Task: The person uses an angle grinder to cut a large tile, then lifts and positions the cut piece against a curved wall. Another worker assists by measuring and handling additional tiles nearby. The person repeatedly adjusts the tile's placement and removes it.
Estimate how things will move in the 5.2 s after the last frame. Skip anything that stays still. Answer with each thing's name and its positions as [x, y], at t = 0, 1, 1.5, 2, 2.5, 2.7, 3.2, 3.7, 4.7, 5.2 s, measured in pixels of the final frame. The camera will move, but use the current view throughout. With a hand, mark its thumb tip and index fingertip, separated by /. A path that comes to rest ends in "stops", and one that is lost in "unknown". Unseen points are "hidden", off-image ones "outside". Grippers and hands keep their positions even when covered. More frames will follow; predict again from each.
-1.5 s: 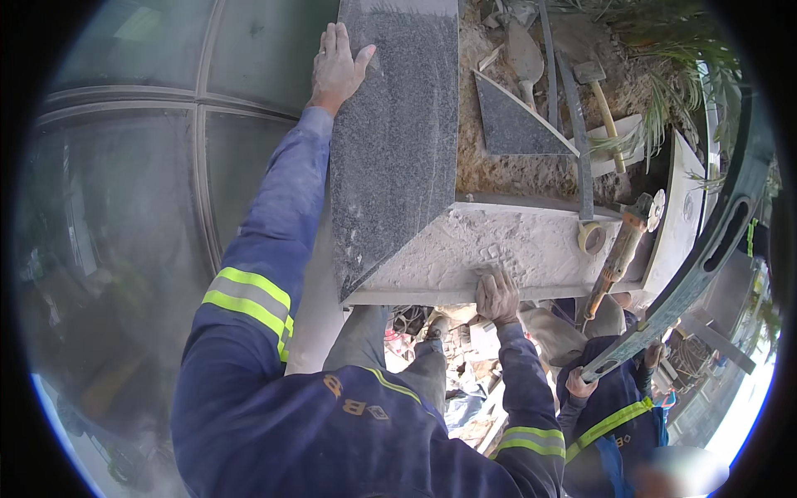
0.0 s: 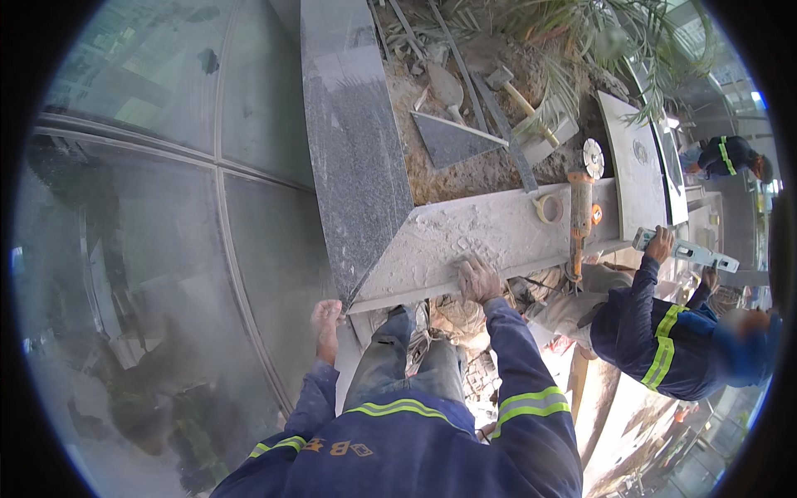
left hand: [338, 303]/[336, 304] [318, 290]/[318, 290] [313, 292]/[310, 290] [343, 289]/[343, 288] [346, 301]/[344, 294] [349, 295]/[348, 291] [358, 277]/[358, 275] unknown
right hand: [460, 273]/[460, 266] [440, 265]/[443, 257] [435, 269]/[438, 260] [460, 262]/[461, 251] [459, 273]/[459, 261] [460, 275]/[462, 265] [459, 277]/[462, 265] [454, 280]/[456, 265] [470, 270]/[470, 262] [516, 254]/[518, 249]

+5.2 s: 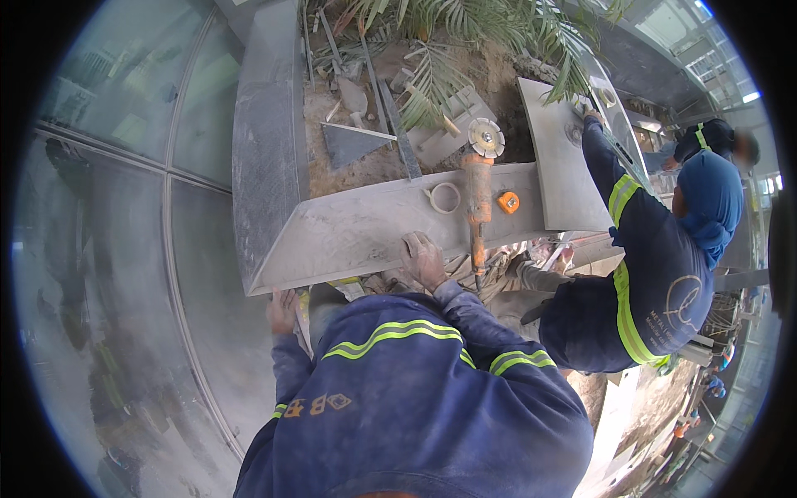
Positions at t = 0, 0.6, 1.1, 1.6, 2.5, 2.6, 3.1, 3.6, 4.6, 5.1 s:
triangular dark gray tile offcut: [350, 143] [350, 143] [350, 143] [344, 144] [364, 176] [359, 190] [347, 138] [353, 122] [344, 129] [344, 129]
left hand: [273, 287]/[282, 287] [279, 284]/[284, 285] [277, 285]/[285, 287] [275, 287]/[283, 287] [274, 279]/[285, 289] [273, 281]/[285, 290] [277, 291]/[292, 296] [267, 331]/[279, 337] [337, 255]/[346, 264] [516, 200]/[508, 193]
right hand: [403, 246]/[406, 241] [416, 240]/[420, 241] [409, 238]/[412, 236] [367, 144]/[364, 129] [366, 197]/[357, 198] [369, 210]/[360, 210] [341, 144]/[334, 145] [342, 134]/[342, 137] [518, 356]/[516, 351] [573, 208]/[576, 204]

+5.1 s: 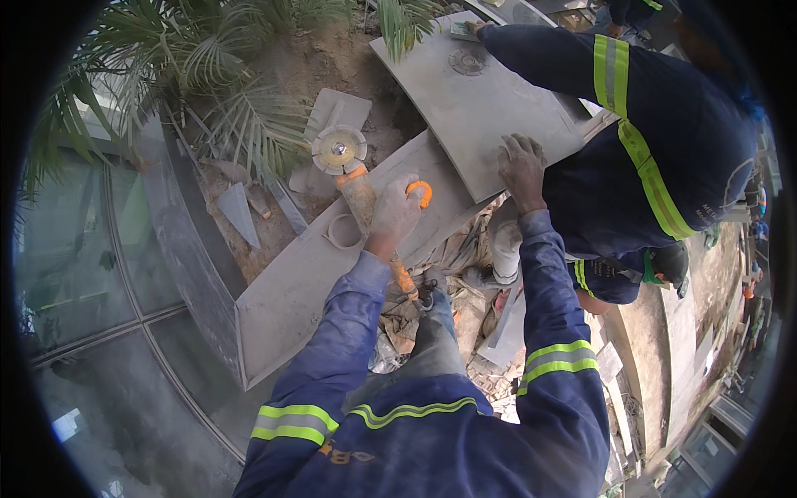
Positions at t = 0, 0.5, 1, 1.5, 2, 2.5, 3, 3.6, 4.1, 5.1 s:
large light gray tile: [479, 106] [479, 106] [474, 97] [474, 94] [472, 101] [472, 106] [467, 108] [471, 100] [460, 99] [452, 118]
loose round cutting disc: [468, 61] [468, 61] [468, 61] [468, 61] [468, 61] [459, 57] [455, 65] [525, 21] [519, 5] [519, 5]
left hand: [414, 190]/[406, 183] [429, 166]/[414, 156] [429, 137]/[418, 135] [411, 91]/[408, 101] [391, 87]/[395, 99] [391, 86]/[396, 99] [390, 93]/[394, 101] [395, 90]/[398, 97] [384, 86]/[393, 93] [351, 88]/[357, 95]
right hand: [501, 148]/[503, 140] [492, 143]/[490, 136] [495, 147]/[492, 138] [542, 122]/[543, 121] [532, 88]/[542, 104] [443, 75]/[470, 59] [456, 74]/[473, 65] [536, 27]/[542, 30] [525, 27]/[523, 30] [517, 104]/[524, 126]

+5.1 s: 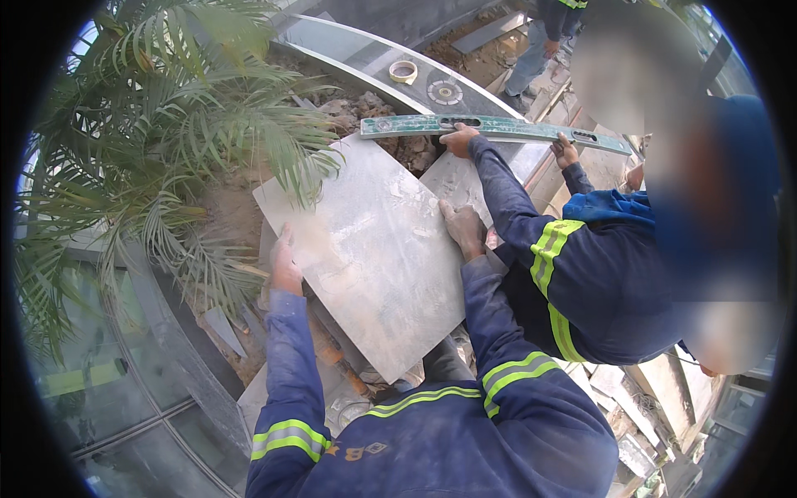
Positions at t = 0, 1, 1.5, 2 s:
large light gray tile: [371, 249] [357, 382] [448, 445] [475, 452]
left hand: [287, 222]/[296, 222] [233, 365]/[252, 344] [383, 469]/[390, 451] [457, 436]/[458, 429]
right hand: [442, 202]/[455, 218] [453, 345]/[459, 342] [525, 418]/[518, 420] [510, 467]/[499, 473]

